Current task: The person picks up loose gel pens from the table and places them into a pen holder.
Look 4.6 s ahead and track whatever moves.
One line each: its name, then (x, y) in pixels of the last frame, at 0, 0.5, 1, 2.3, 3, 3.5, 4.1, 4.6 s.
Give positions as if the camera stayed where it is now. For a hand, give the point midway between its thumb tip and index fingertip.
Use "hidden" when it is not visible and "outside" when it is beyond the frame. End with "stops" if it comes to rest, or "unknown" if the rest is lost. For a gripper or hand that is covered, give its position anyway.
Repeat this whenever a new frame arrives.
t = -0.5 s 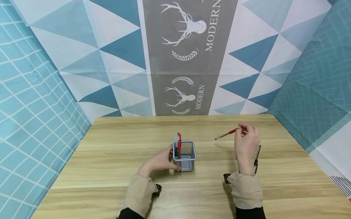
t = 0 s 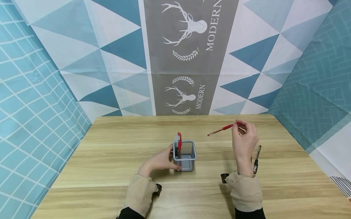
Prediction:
red gel pen: (222, 129) (211, 130) (205, 133) (187, 146) (184, 150) stops
right hand: (234, 122) (223, 122) (217, 123) (187, 135) (182, 138) stops

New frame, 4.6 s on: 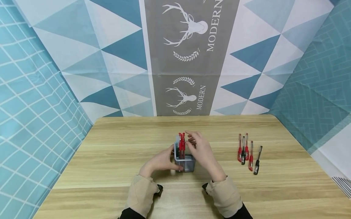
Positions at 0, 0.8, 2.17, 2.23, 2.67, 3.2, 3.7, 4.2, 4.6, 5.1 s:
red gel pen: (240, 148) (240, 148) (240, 148) (240, 148) (240, 148) (243, 141) (242, 142) (238, 147) (240, 146) (243, 141)
right hand: (183, 138) (202, 135) (225, 145) (225, 145) (232, 148) (240, 153) (238, 156) (238, 158) (240, 155) (243, 147)

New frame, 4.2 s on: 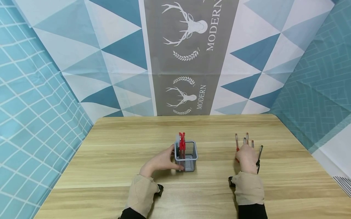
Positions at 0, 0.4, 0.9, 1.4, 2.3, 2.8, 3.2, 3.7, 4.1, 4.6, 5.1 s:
red gel pen: (237, 147) (239, 145) (242, 140) (242, 135) (233, 132) (226, 129) (218, 130) (204, 133) (194, 139) (190, 146) (187, 149)
right hand: (238, 158) (240, 155) (243, 146) (246, 137) (238, 126) (231, 122) (225, 119) (209, 122) (193, 129) (186, 134) (183, 138)

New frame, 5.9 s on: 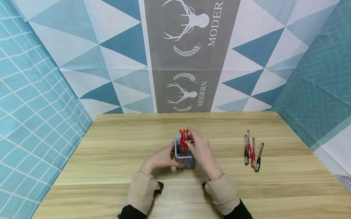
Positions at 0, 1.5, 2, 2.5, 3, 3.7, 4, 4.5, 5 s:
black gel pen: (246, 150) (246, 150) (246, 150) (246, 150) (246, 150) (241, 149) (241, 148) (240, 148) (239, 140)
right hand: (183, 135) (234, 132) (253, 138) (254, 151) (251, 158) (244, 157) (238, 155) (238, 159) (242, 146)

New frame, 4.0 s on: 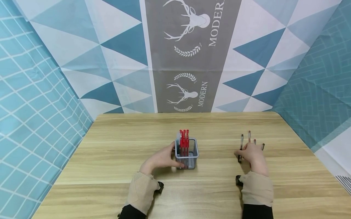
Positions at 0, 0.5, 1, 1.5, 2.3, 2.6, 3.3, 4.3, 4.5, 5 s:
black gel pen: (241, 148) (240, 148) (239, 140) (242, 137) (226, 129) (215, 129) (195, 138) (190, 147) stops
right hand: (238, 156) (239, 160) (242, 147) (243, 133) (234, 115) (219, 117) (193, 126) (185, 134) stops

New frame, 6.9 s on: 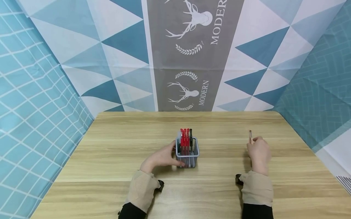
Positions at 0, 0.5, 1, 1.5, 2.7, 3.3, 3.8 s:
red gel pen: (251, 139) (250, 144) (246, 143) (247, 141) (249, 136) (238, 131) (222, 127)
right hand: (251, 143) (253, 154) (252, 157) (254, 154) (257, 127) (251, 121) (235, 117)

